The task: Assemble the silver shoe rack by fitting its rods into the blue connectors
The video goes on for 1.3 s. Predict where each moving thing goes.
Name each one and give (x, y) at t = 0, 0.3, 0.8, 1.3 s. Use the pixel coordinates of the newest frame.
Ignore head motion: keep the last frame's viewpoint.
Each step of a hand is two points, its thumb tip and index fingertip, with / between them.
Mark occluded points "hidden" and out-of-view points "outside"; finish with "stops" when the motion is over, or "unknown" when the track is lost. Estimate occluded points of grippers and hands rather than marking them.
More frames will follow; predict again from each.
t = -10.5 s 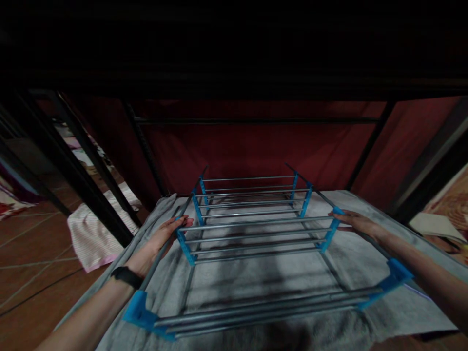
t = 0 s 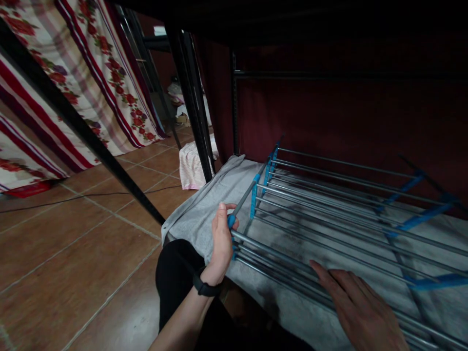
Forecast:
silver shoe rack with blue connectors: (336, 234) (338, 234) (338, 234) (324, 235)
left hand: (221, 204)/(236, 209) (219, 206)/(236, 208) (227, 212)/(235, 207) (244, 225)/(244, 213)
right hand: (344, 292)/(314, 267) (345, 294)/(313, 266) (339, 289)/(313, 265) (332, 293)/(312, 270)

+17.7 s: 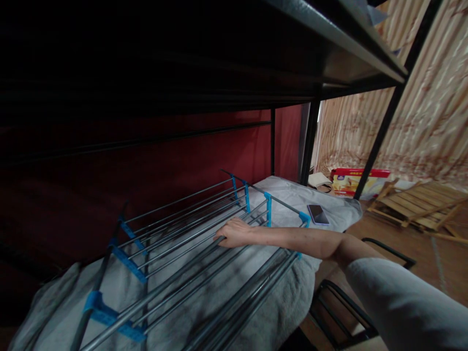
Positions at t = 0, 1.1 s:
loose silver rods: (197, 253) (209, 256)

